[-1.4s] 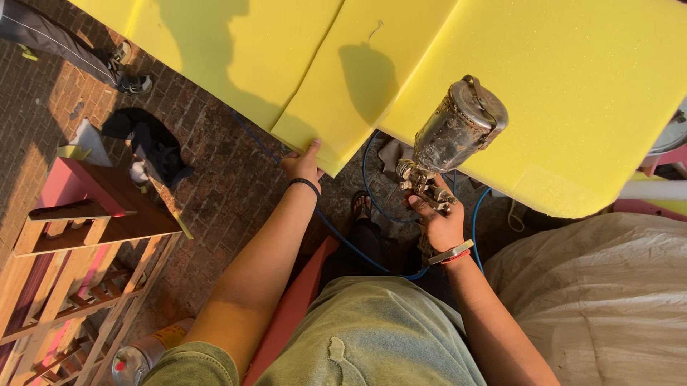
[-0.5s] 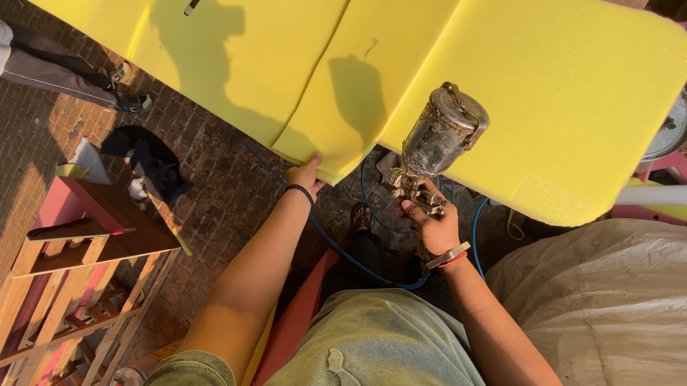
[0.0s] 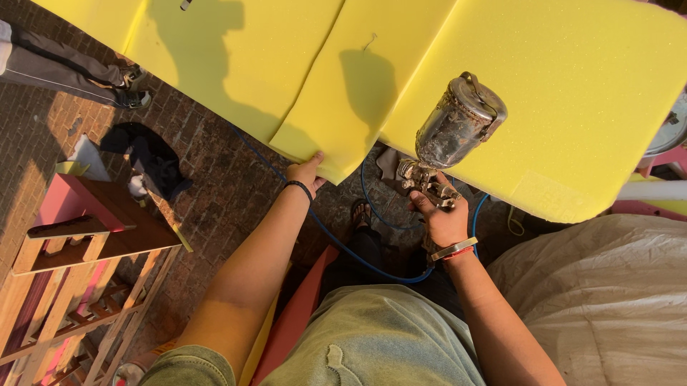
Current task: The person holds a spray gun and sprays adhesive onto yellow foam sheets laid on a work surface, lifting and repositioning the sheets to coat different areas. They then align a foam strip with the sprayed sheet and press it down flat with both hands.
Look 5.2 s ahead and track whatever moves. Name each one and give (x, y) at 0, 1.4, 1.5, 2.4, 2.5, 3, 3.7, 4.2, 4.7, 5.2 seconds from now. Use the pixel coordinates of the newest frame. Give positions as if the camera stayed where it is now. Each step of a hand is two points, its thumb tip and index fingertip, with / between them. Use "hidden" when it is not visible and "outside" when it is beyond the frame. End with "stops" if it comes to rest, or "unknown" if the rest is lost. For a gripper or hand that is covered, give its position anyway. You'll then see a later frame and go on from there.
metal spray gun with blue hose: (445, 145) (425, 160) (418, 160) (426, 164) (417, 166) (449, 157) (366, 48) outside outside outside
narrow yellow foam strip: (367, 62) (360, 71) (360, 71) (358, 72) (359, 72) (359, 71) (335, 42) stops
long yellow foam sheet: (225, 43) (224, 49) (222, 50) (221, 50) (221, 50) (223, 53) outside stops
left hand: (320, 150)/(317, 154) (338, 157)/(333, 156) (339, 157)/(334, 156) (337, 160)/(335, 158) (337, 159)/(335, 158) (337, 162)/(335, 162) (292, 155)/(298, 163) (167, 124)/(179, 123) (61, 96)/(88, 97) (54, 16)/(78, 20)
right hand: (414, 193)/(426, 169) (401, 209)/(403, 184) (396, 209)/(400, 183) (401, 214)/(404, 189) (396, 217)/(398, 193) (416, 206)/(424, 181) (348, 120)/(355, 101) (169, 43)/(183, 20) outside outside

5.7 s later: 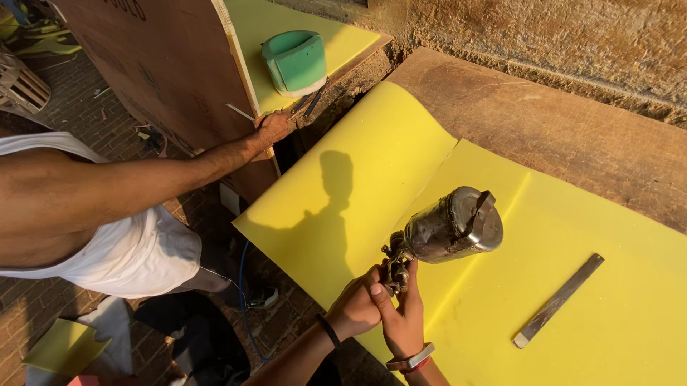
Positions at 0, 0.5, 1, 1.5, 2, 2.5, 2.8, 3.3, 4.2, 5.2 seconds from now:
metal spray gun with blue hose: (432, 238) (303, 156) (322, 108) (366, 108) (359, 115) (359, 115) hidden hidden hidden hidden
long yellow foam sheet: (526, 289) (526, 289) (526, 289) (526, 289) (526, 289) (526, 289) (526, 289) (526, 289) (526, 289) (525, 331)
left hand: (392, 298)/(390, 279) (282, 196)/(280, 201) (319, 139)/(313, 145) (356, 134)/(352, 136) (337, 155)/(336, 142) (392, 304)/(402, 283) outside outside outside outside
right hand: (374, 283)/(410, 254) (321, 264)/(332, 251) (316, 200)/(323, 195) (326, 185)/(333, 184) (347, 231)/(356, 231) outside outside outside outside outside

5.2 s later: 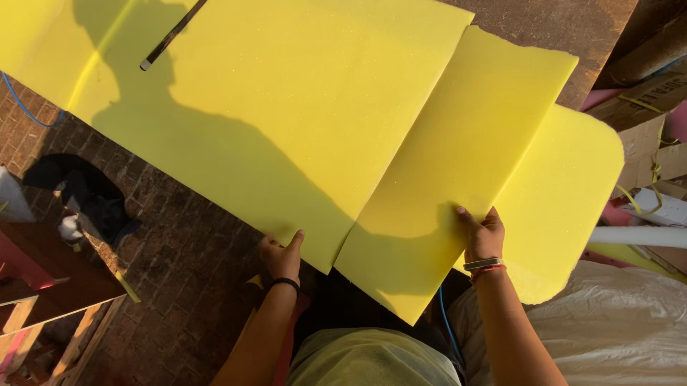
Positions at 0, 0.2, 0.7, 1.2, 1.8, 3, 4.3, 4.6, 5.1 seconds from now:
narrow yellow foam strip: (456, 172) (450, 171) (455, 182) (456, 174) (452, 174) (449, 186) (462, 177) (465, 180) (466, 174)
long yellow foam sheet: (242, 91) (243, 87) (231, 90) (240, 96) (242, 122) (238, 136) (238, 87) stops
left hand: (300, 230)/(277, 231) (290, 229)/(290, 230) (280, 224)/(278, 216) (288, 231)/(290, 230) (307, 248)/(311, 247) (321, 260)/(324, 255) (414, 95)/(418, 69) stops
right hand: (461, 207)/(465, 202) (450, 195)/(456, 188) (498, 167)/(499, 154) (475, 195)/(482, 189) (456, 234)/(457, 231) (416, 268)/(417, 260) (507, 169)/(511, 165) (506, 176)/(510, 173) (527, 119)/(531, 119)

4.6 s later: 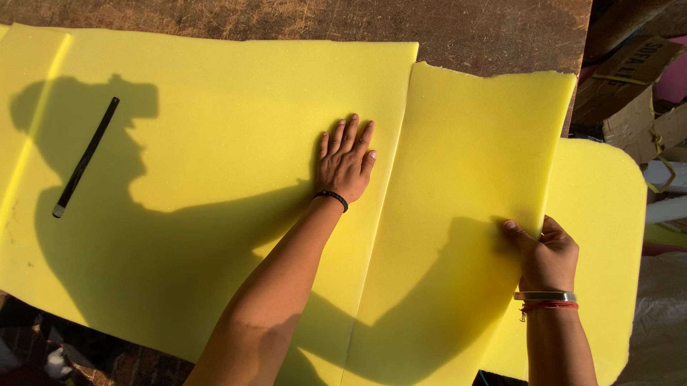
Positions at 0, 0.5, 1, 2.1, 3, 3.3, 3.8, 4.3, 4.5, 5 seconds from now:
narrow yellow foam strip: (462, 231) (461, 220) (459, 223) (461, 211) (465, 211) (471, 204) (472, 205) (469, 200) stops
left hand: (372, 150)/(369, 122) (375, 154)/(373, 123) (371, 152)/(369, 122) (372, 149)/(367, 115) (397, 180)/(374, 133) (407, 195)/(377, 140) (410, 196)/(378, 140) (411, 196)/(378, 139) (409, 193)/(377, 138) (404, 192)/(373, 140)
right hand: (509, 221)/(511, 215) (512, 149)/(516, 146) (520, 168)/(522, 164) (503, 182)/(509, 169) (504, 183)/(509, 172) (514, 186)/(520, 175) (521, 194)/(529, 180) (519, 186)/(528, 172) (513, 182)/(521, 170) (507, 185)/(510, 175)

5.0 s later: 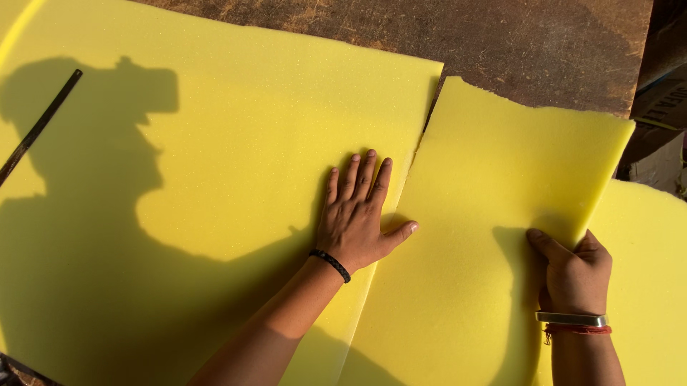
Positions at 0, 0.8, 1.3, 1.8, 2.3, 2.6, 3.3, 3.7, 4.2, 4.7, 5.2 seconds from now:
narrow yellow foam strip: (488, 241) (485, 249) (474, 250) (467, 248) (463, 279) stops
left hand: (413, 224)/(382, 159) (430, 168)/(397, 118) (422, 173)/(400, 127) (418, 173)/(404, 129) (410, 225)/(396, 172) (418, 238)/(404, 170) (426, 181)/(389, 111) (448, 158)/(409, 102) (391, 304)/(368, 223) (377, 294)/(360, 220) (374, 349)/(367, 257)
right hand: (537, 231)/(541, 219) (542, 230)/(553, 213) (461, 113)/(468, 118) (451, 104)/(461, 100) (411, 231)/(430, 184) (407, 230)/(418, 178) (415, 188)/(461, 137) (416, 154)/(453, 115) (391, 306)/(420, 247) (368, 301)/(410, 237) (358, 342)/(397, 268)

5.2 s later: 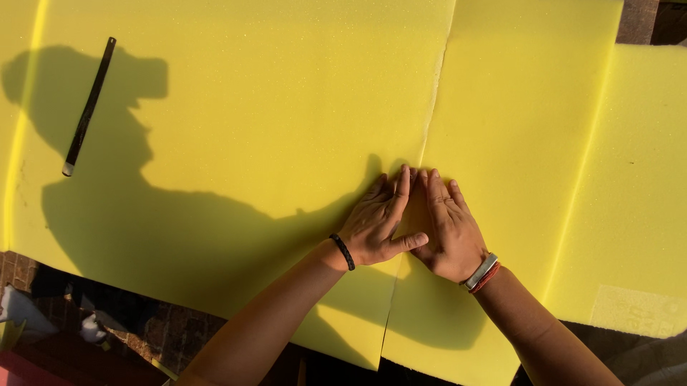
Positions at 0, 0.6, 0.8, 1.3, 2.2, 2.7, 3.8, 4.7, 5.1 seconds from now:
narrow yellow foam strip: (499, 177) (499, 177) (499, 177) (499, 177) (499, 177) (488, 192) (456, 141) (324, 264) hidden
long yellow foam sheet: (193, 139) (193, 139) (193, 139) (193, 139) (251, 145) (200, 155) (217, 98) (188, 78) (188, 78)
left hand: (425, 239)/(405, 166) (408, 212)/(374, 151) (430, 252)/(397, 182) (422, 246)/(389, 183) (328, 247)/(313, 252) (379, 269)/(384, 267) (316, 257)/(353, 252) (160, 282)/(144, 232) (160, 253)/(149, 226)
right hand: (407, 242)/(436, 168) (431, 217)/(463, 162) (416, 258)/(440, 203) (416, 239)/(433, 185) (413, 261)/(406, 255) (421, 275)/(417, 269) (366, 263)/(359, 265) (162, 211)/(157, 243) (118, 201)/(139, 229)

